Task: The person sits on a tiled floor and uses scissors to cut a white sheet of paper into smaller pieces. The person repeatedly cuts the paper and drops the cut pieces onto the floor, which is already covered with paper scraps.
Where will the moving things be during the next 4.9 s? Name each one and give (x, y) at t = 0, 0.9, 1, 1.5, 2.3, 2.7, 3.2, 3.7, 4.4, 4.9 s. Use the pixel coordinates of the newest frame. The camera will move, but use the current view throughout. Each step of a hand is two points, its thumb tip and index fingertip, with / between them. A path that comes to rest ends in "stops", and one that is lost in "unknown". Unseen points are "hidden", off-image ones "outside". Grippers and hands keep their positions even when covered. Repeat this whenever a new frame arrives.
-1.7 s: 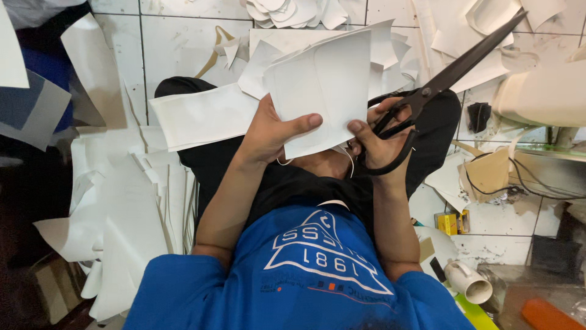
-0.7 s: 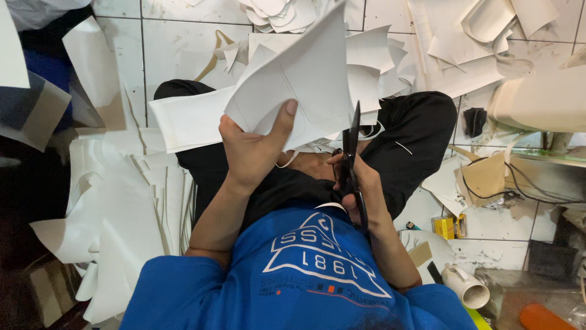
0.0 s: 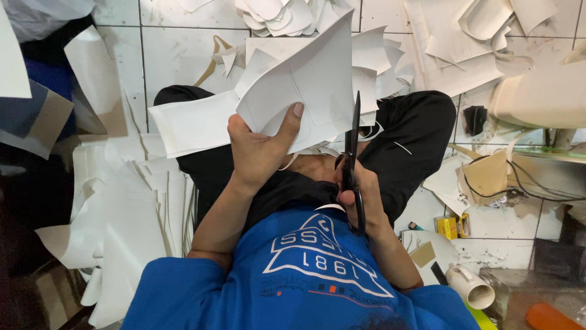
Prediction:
large black scissors: (352, 158) (354, 157) (354, 157) (350, 162) (371, 136) (371, 137) (369, 142) (343, 145) (346, 147) (350, 156)
white paper sheet with traced outlines: (302, 92) (308, 101) (308, 100) (310, 98) (328, 130) (327, 135) (314, 129) (281, 89) (272, 85) (274, 70)
left hand: (303, 106)/(293, 98) (309, 106)/(299, 109) (308, 107)/(299, 108) (309, 105)/(297, 108) (303, 126)/(301, 145) (305, 129)/(302, 149) (298, 116)/(293, 132) (315, 103)/(302, 73) (339, 111)/(307, 90) (337, 117)/(292, 82)
right hand: (345, 203)/(335, 180) (345, 206)/(339, 184) (345, 203)/(339, 184) (340, 199)/(339, 188) (367, 177)/(346, 126) (371, 181)/(343, 148) (365, 196)/(351, 176) (340, 189)/(326, 180) (340, 198)/(329, 177) (342, 199)/(337, 186)

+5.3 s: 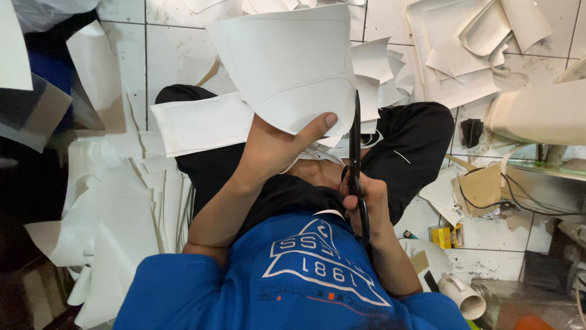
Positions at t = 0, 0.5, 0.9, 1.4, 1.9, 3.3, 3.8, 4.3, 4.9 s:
large black scissors: (355, 163) (355, 161) (357, 163) (352, 162) (354, 161) (353, 176) (354, 178) (354, 178) (360, 171)
white paper sheet with traced outlines: (288, 72) (310, 90) (320, 80) (332, 65) (343, 73) (374, 80) (378, 107) (377, 108) (373, 132)
left hand: (340, 120)/(294, 80) (343, 143)/(313, 93) (334, 141)/(314, 82) (337, 114)/(255, 89) (353, 128)/(336, 93) (347, 136)/(342, 68) (350, 144)/(347, 86) (349, 145)/(344, 85) (354, 162)/(354, 108)
right hand: (345, 206)/(343, 198) (347, 209)/(338, 185) (351, 209)/(342, 199) (346, 207)/(336, 199) (348, 206)/(330, 179) (347, 219)/(345, 209) (348, 220)/(337, 200) (345, 217)/(341, 207) (350, 210)/(340, 194)

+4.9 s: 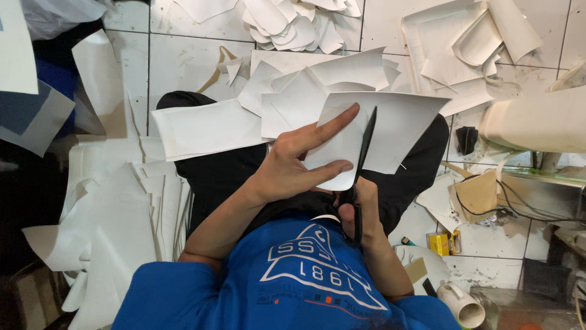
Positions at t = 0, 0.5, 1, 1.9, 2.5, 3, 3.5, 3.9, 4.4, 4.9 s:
large black scissors: (356, 174) (358, 164) (339, 164) (333, 160) (339, 161) (399, 137) (379, 135) (391, 140) (352, 163) (346, 174)
white paper sheet with traced outlines: (368, 136) (344, 136) (282, 114) (288, 117) (287, 123) (321, 126) (274, 22) stops
tapered white paper piece: hidden hidden (336, 108) (336, 108) (336, 108) (336, 108) (336, 108) (333, 109) (312, 49) hidden
left hand: (350, 164)/(349, 112) (346, 165)/(347, 111) (287, 125)/(305, 104) (291, 135)/(322, 114) (296, 136)/(325, 120) (316, 126)/(316, 111) (281, 37)/(254, 18) (342, 122)/(324, 83) (322, 84)/(299, 41) (341, 125)/(340, 90)
right hand: (346, 212)/(337, 198) (344, 205)/(340, 192) (336, 196)/(327, 175) (336, 200)/(320, 171) (333, 194)/(332, 190) (343, 139)/(364, 142) (359, 151)/(360, 144) (368, 152)/(382, 156) (343, 184)/(341, 171) (341, 206)/(327, 169)

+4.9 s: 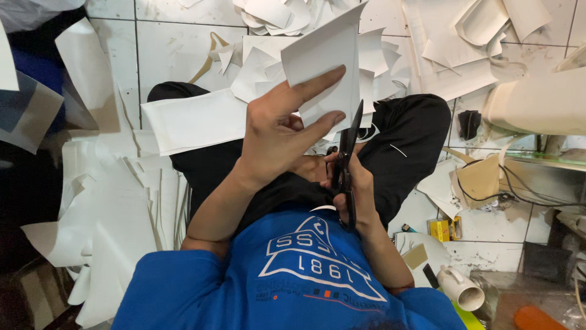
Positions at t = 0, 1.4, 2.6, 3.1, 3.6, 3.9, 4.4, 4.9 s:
large black scissors: (344, 165) (350, 158) (354, 162) (358, 155) (355, 152) (355, 157) (353, 164) (338, 156)
tapered white paper piece: hidden hidden hidden hidden (341, 136) hidden hidden (286, 100)
left hand: (339, 115)/(336, 77) (345, 121)/(341, 76) (346, 135)/(336, 80) (342, 135)/(310, 64) (345, 114)/(343, 108) (335, 112)/(335, 109) (308, 83)/(301, 97) (333, 117)/(310, 86)
right hand: (340, 200)/(326, 160) (338, 203)/(337, 184) (345, 205)/(338, 187) (349, 203)/(339, 185) (348, 214)/(333, 179) (351, 220)/(334, 186) (352, 221)/(338, 198) (342, 200)/(323, 184)

